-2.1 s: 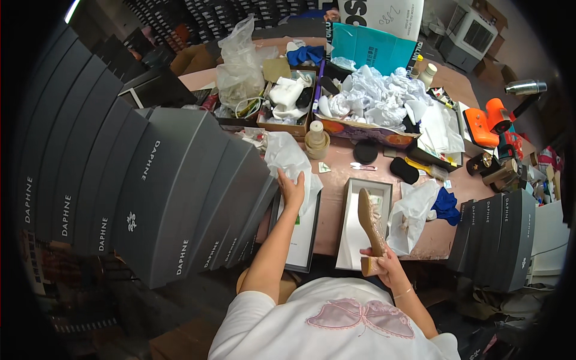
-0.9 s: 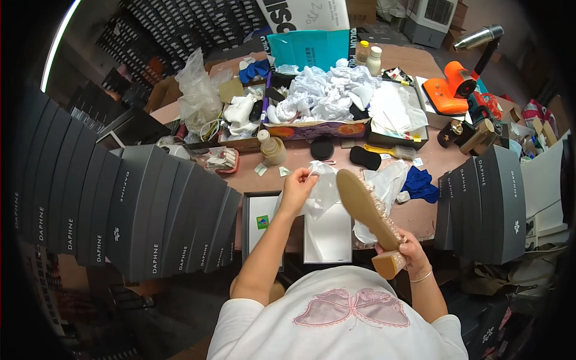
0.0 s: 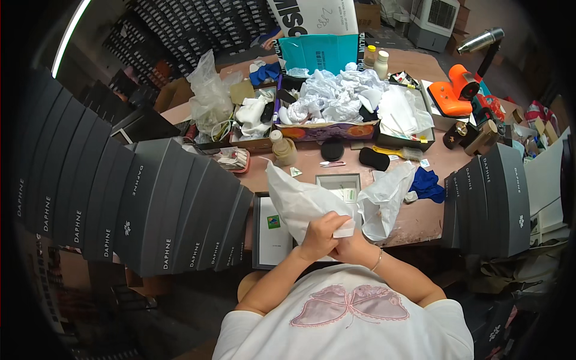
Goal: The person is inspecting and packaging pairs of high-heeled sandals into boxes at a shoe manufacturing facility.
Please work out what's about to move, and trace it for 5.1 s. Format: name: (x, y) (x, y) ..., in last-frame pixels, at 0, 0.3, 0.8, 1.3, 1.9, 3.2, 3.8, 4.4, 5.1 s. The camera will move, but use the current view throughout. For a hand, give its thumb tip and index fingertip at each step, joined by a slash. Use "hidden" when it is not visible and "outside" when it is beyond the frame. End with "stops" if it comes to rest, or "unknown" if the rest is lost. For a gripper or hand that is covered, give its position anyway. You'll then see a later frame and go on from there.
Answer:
white shoe dust bag: (304, 205) (310, 203) (337, 196) (349, 215) (283, 185) (352, 213) (352, 213) (352, 213) hidden
white dust bag with a sandal inside: (385, 198) (385, 198) (385, 198) (385, 198) (385, 198) (384, 199) (405, 199) (402, 241) (334, 215)
left hand: (330, 225)/(338, 210) (303, 206)/(306, 194) (345, 246)/(360, 229) (352, 272)/(373, 256) (295, 212)/(290, 200) (346, 200)/(349, 198) (368, 192)/(371, 202) (381, 217)/(384, 183) (304, 249)/(293, 240)
right hand: (330, 246)/(326, 237) (358, 216)/(341, 220) (342, 209)/(336, 195) (349, 204)/(341, 190) (364, 227)/(340, 225) (398, 194)/(401, 190) (412, 188)/(409, 187) (403, 270)/(411, 237) (344, 216)/(345, 198)

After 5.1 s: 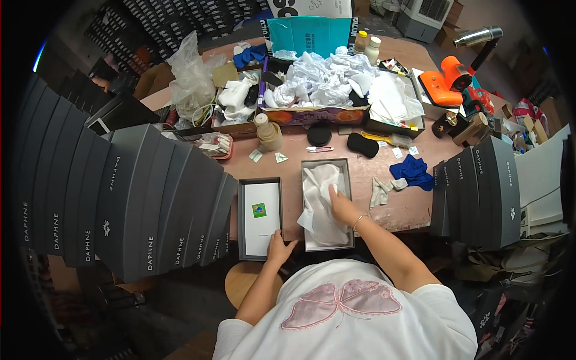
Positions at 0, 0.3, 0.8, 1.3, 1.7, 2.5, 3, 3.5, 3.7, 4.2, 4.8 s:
gray DAPHNE shoebox lid: (260, 219) (273, 209) (324, 207) (318, 203) (515, 198) (529, 184) stops
gray DAPHNE shoebox lid: (123, 198) (123, 198) (123, 198) (123, 198) (123, 198) (123, 198) (123, 198) (149, 190) (170, 200) (182, 174) (322, 203)
left hand: (291, 239)/(279, 230) (278, 243)/(282, 238) (302, 221)/(298, 215) (291, 202)/(297, 203) (465, 237)/(463, 183) (468, 197)/(449, 192) (235, 259)/(217, 251) (150, 251)/(144, 240) (177, 274)/(164, 250) (81, 230)/(50, 237) (310, 219)/(312, 222)
right hand: (331, 204)/(332, 185) (346, 204)/(351, 181) (342, 203)/(344, 203) (335, 201)/(339, 194) (528, 210)/(520, 182) (473, 233)/(471, 226) (345, 220)/(340, 220) (180, 179)/(193, 152) (230, 193)/(221, 159) (254, 186)/(239, 158) (349, 220)/(349, 219)

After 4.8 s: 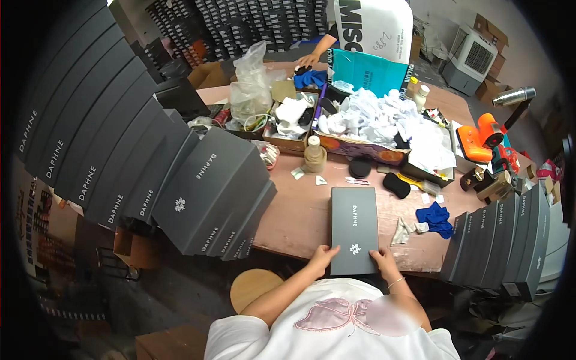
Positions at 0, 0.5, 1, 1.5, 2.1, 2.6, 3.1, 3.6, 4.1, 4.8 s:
gray DAPHNE shoebox lid: (354, 230) (354, 214) (298, 230) stops
white shoe dust bag: hidden (371, 220) (362, 224) (369, 221) (340, 234) (337, 237) (332, 213) (328, 208) (316, 182) (306, 209)
rose-gold block-heel sandal: hidden hidden hidden hidden hidden hidden hidden hidden (361, 255) (374, 231)
left hand: (336, 244)/(337, 247) (319, 225)/(310, 211) (359, 268)/(362, 260) (346, 231)/(361, 235) (336, 217)/(354, 219) (316, 216)/(334, 215) (317, 216)/(328, 212) (274, 165)/(283, 166) (255, 118)/(268, 122) (301, 215)/(299, 207)
right hand: (371, 253)/(371, 253) (355, 251)/(352, 245) (376, 225)/(379, 220) (398, 214)/(392, 207) (373, 224)/(373, 216) (373, 235)/(372, 232) (342, 255)/(347, 232) (348, 265)/(357, 241) (358, 277)/(368, 251) (378, 252)/(389, 255)

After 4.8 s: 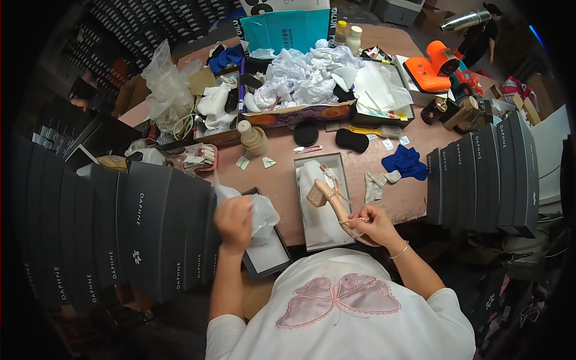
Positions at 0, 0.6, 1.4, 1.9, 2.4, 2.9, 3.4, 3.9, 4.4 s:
white shoe dust bag: (252, 212) (254, 235) stops
rose-gold block-heel sandal: (337, 204) (300, 225) (303, 206) (323, 217) (292, 206) (263, 208) (248, 226) stops
white shoe dust bag: (315, 207) (315, 207) (315, 207) (315, 207) (315, 207) (301, 195) (309, 197) (302, 193) (307, 211)
left hand: (249, 222)/(244, 213) (287, 214)/(307, 215) (287, 205)/(301, 197) (307, 209)/(321, 202) (296, 212)/(294, 201) (266, 225)/(257, 217) (312, 231)/(306, 218) (311, 229)/(294, 210) (290, 232)/(286, 217)
right hand: (350, 224)/(363, 223) (320, 255)/(313, 237) (325, 247)/(315, 216) (354, 239)/(323, 224) (325, 229)/(312, 218) (312, 221)/(317, 202) (313, 220)/(321, 212) (311, 214)/(311, 214) (301, 208)/(301, 200)

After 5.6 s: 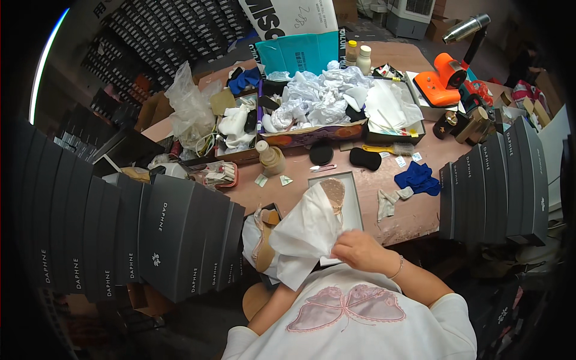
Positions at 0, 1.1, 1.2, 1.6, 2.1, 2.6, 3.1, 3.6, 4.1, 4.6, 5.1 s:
white shoe dust bag: (303, 234) (320, 196) (333, 201) stops
rose-gold block-heel sandal: (331, 198) (371, 182) (368, 179) (313, 222) (308, 231) (323, 242) (321, 249) (328, 252) (324, 249) (327, 249) (334, 255)
white foam shoe insert: hidden (367, 195) (363, 193) (317, 228) (336, 219) (359, 208) (318, 260) (327, 268) (329, 268) (329, 272) (334, 282)
left hand: (300, 238)/(314, 228) (328, 229)/(326, 217) (352, 234)/(346, 220) (303, 209)/(315, 203) (312, 224)/(319, 219) (326, 230)/(336, 222) (312, 230)/(334, 227) (324, 233)/(340, 231) (319, 232)/(334, 224) (322, 235)/(337, 226) (330, 239)/(347, 229)
right hand: (338, 251)/(339, 247) (397, 199)/(389, 201) (393, 199)/(385, 200) (347, 232)/(353, 210) (328, 250)/(320, 230) (357, 217)/(361, 205) (331, 275)/(323, 254) (342, 274)/(331, 263) (341, 271)/(343, 248) (346, 272)/(342, 265) (352, 275)/(344, 268)

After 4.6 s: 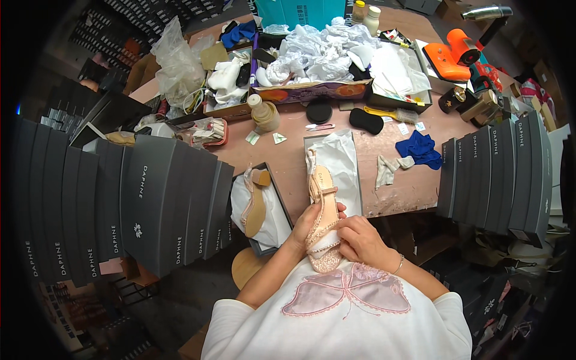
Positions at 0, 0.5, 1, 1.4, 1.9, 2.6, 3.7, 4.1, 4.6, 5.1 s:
rose-gold block-heel sandal: (256, 202) (256, 202) (256, 202) (257, 192) (284, 203) (306, 206) (272, 192) stops
rose-gold block-heel sandal: (323, 216) (331, 223) (322, 194) (351, 198) (341, 196) (343, 201) (323, 205) (330, 201) (331, 195) (323, 202)
white foam shoe insert: (325, 242) (330, 254) (338, 225) hidden hidden hidden hidden hidden hidden hidden
small off-white cleaning rag: (387, 169) (387, 169) (387, 169) (387, 169) (387, 169) (387, 169) (387, 169) (380, 171) (343, 208) (327, 217)
left hand: (318, 200)/(335, 191) (327, 205)/(345, 196) (323, 188)/(330, 181) (261, 203)/(255, 199) (280, 208)/(287, 200) (305, 212)/(311, 202) (307, 191)/(321, 190) (302, 188)/(330, 187) (302, 197)/(331, 184) (298, 208)/(328, 195)
right hand: (343, 243)/(339, 235) (349, 247)/(341, 239) (347, 224)/(351, 191) (347, 197)/(341, 187) (343, 190)/(321, 190) (346, 191)/(321, 196) (321, 191)/(312, 208) (377, 169)/(384, 161) (342, 199)/(341, 192) (328, 220)/(325, 213)

